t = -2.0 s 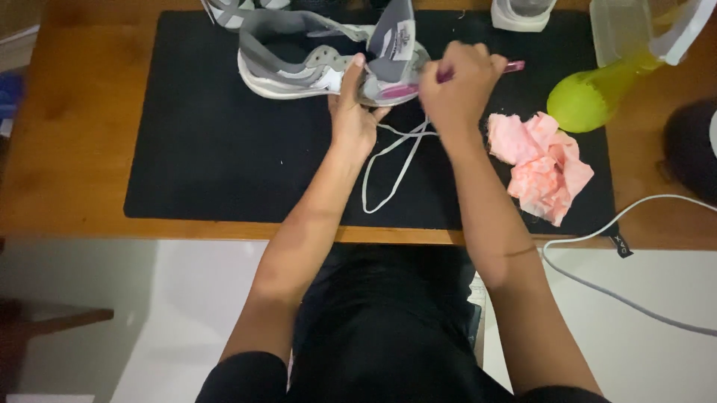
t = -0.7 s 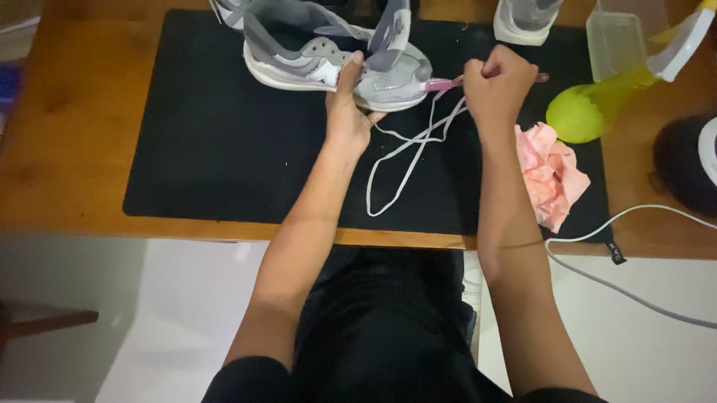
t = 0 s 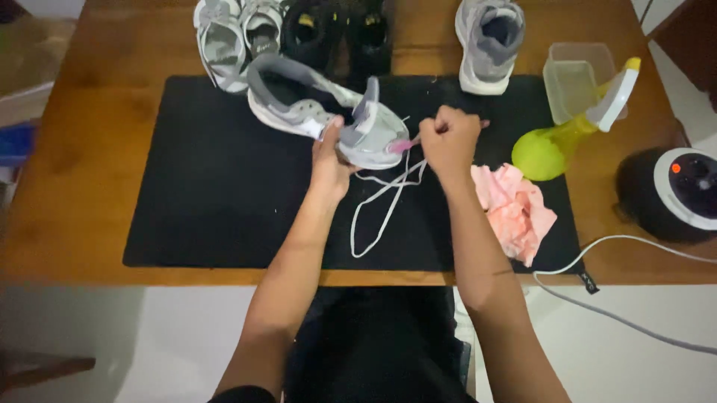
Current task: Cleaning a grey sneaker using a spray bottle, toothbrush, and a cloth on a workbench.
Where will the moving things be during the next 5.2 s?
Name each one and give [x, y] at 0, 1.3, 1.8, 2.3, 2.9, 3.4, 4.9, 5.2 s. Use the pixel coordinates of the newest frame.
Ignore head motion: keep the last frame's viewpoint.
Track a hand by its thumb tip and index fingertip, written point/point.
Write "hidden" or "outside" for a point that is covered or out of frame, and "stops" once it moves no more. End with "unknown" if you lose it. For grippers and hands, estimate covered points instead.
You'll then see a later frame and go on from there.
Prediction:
grey sneaker: [329, 116] [342, 118] [339, 119] [335, 113] [334, 109] [333, 106] [363, 129] [362, 132]
pink toothbrush: [437, 134] [429, 120] [431, 125] [444, 128] [435, 126] [441, 124] [454, 125] [452, 127]
left hand: [343, 112]/[342, 118] [361, 142]/[341, 126] [356, 135]/[346, 130] [361, 121]/[346, 115] [347, 104]/[343, 114] [338, 94]/[344, 114] [360, 113]/[353, 100] [365, 115]/[355, 107]
right hand: [431, 120]/[438, 134] [411, 120]/[423, 134] [408, 117]/[420, 129] [428, 115]/[436, 129] [430, 110]/[436, 127] [442, 106]/[440, 125] [450, 106]/[449, 124] [446, 111]/[444, 127]

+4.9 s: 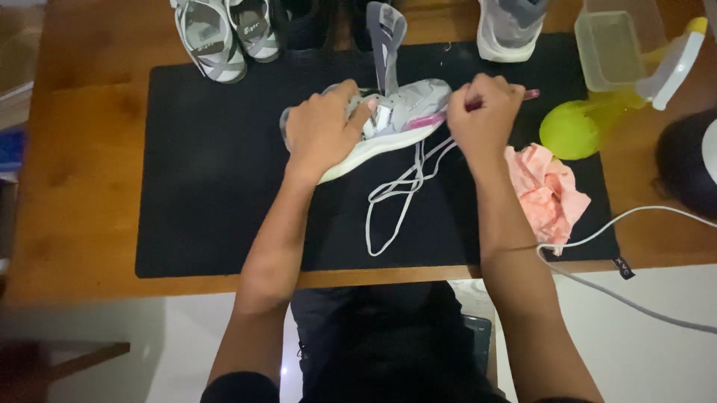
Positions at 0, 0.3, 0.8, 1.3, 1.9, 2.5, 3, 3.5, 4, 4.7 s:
pink toothbrush: [473, 109] [471, 111] [460, 114] [465, 111] [497, 102] [466, 112] [471, 109] [481, 105] [484, 104] [456, 116]
left hand: [367, 107]/[358, 91] [373, 109]/[361, 98] [375, 116]/[360, 99] [371, 112]/[362, 97] [370, 116]/[364, 101] [370, 117]/[363, 102] [371, 118]/[365, 102] [373, 118]/[367, 103] [374, 119]/[367, 104] [371, 130]/[372, 91]
right hand: [467, 86]/[468, 108] [464, 94]/[462, 113] [454, 98]/[456, 117] [459, 95]/[459, 114] [488, 83]/[487, 102] [461, 93]/[459, 112] [465, 91]/[464, 110] [473, 87]/[470, 105] [476, 86]/[472, 107] [449, 100]/[449, 118]

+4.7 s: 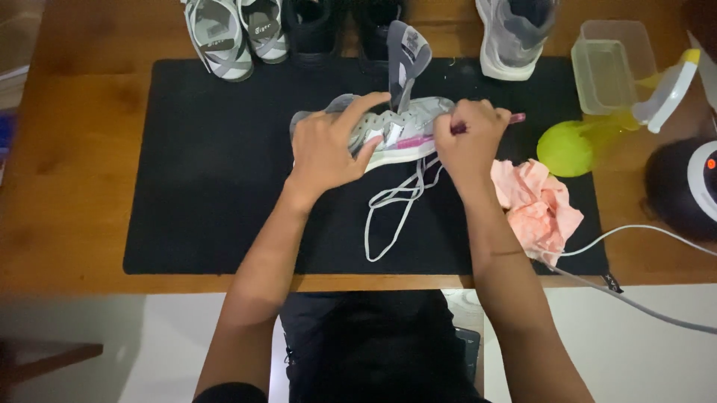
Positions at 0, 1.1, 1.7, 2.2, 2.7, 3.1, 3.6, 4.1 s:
grey sneaker: [375, 130] [378, 139] [375, 141] [375, 141] [376, 142] [377, 144] [375, 148] [374, 150]
pink toothbrush: [460, 129] [473, 122] [435, 136] [446, 129] [461, 126] [464, 123] [474, 116] [474, 117]
left hand: [380, 137]/[383, 99] [381, 152]/[386, 133] [380, 153]/[386, 132] [381, 154]/[385, 136] [380, 154]/[386, 137] [381, 157]/[386, 139] [379, 162]/[385, 143] [374, 171]/[377, 148]
right hand: [454, 113]/[453, 130] [465, 99]/[462, 124] [433, 114]/[436, 137] [441, 109]/[445, 131] [453, 108]/[456, 130] [452, 111]/[456, 127] [463, 105]/[467, 124] [460, 107]/[463, 127]

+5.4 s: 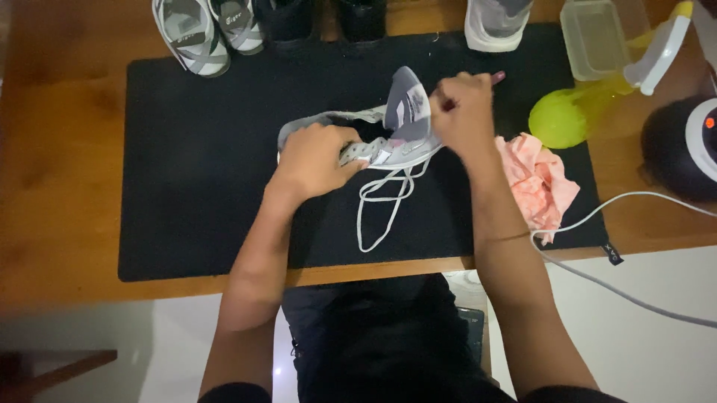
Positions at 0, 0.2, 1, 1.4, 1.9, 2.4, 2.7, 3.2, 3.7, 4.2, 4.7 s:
pink toothbrush: [447, 110] [434, 117] [422, 149] [417, 129] [418, 128] [447, 113] [430, 124] [447, 113] [419, 126] [416, 128] [436, 114]
left hand: [362, 161]/[361, 147] [362, 162]/[359, 143] [368, 151]/[366, 127] [343, 154]/[356, 119] [345, 156]/[347, 113] [351, 155]/[351, 118] [352, 154]/[350, 120] [352, 155]/[348, 114] [353, 159]/[353, 114] stops
right hand: [424, 98]/[438, 114] [402, 108]/[422, 121] [389, 141]/[391, 140] [394, 111]/[403, 121] [401, 108]/[414, 124] [430, 100]/[441, 117] [420, 109]/[430, 124] [432, 99]/[440, 116] [404, 105]/[417, 125] [401, 106]/[416, 126] [419, 95]/[431, 117]

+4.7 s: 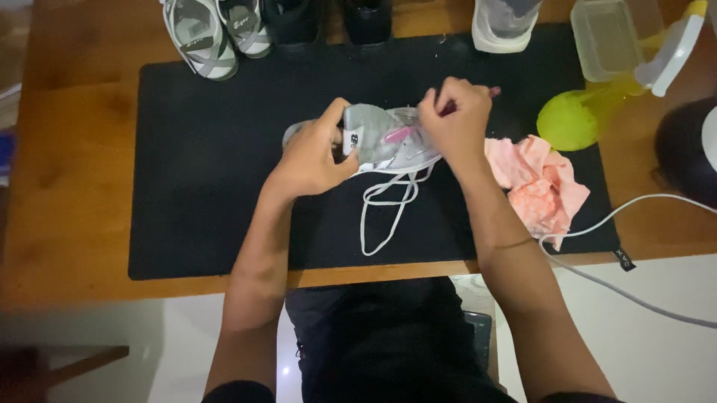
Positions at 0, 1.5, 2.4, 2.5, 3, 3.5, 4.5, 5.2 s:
pink toothbrush: [443, 113] [413, 135] [411, 135] [439, 122] [467, 158] [489, 164] [490, 172] [490, 172]
yellow spray bottle: [606, 96] [606, 96] [606, 96] [606, 96] [606, 96] [606, 96] [532, 197] [582, 138]
left hand: [356, 157]/[357, 119] [349, 124]/[355, 117] [349, 125]/[353, 123] [347, 125]/[352, 123] [352, 130]/[353, 122] [352, 129]/[352, 122] [359, 124]/[359, 120] [359, 121]/[350, 123]
right hand: [425, 93]/[437, 116] [395, 110]/[410, 135] [390, 110]/[410, 137] [417, 95]/[436, 124] [460, 135]/[466, 157] [508, 139]/[515, 147] [490, 169]/[476, 153] [574, 71]/[587, 59]

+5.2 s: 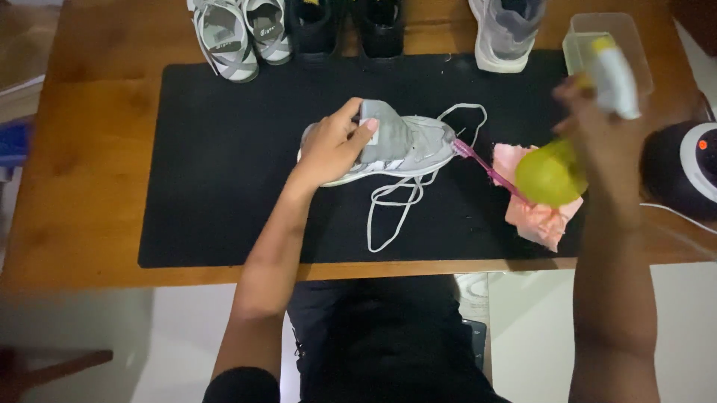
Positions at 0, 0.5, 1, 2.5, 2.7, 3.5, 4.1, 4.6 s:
pink toothbrush: [492, 172] [492, 172] [492, 172] [406, 164] [400, 186] [402, 164] [391, 154] [390, 156]
yellow spray bottle: [576, 143] [598, 118] [596, 105] stops
left hand: [375, 122]/[366, 124] [379, 122]/[375, 101] [380, 125]/[374, 108] [372, 133]/[367, 144] [370, 134]/[364, 146] stops
right hand: [568, 86]/[579, 78] [614, 79]/[657, 77] [540, 147]/[602, 123] [401, 187]/[401, 161] [394, 209]/[394, 185] [398, 187]/[396, 162] [387, 183]/[387, 156] [384, 181]/[385, 155]

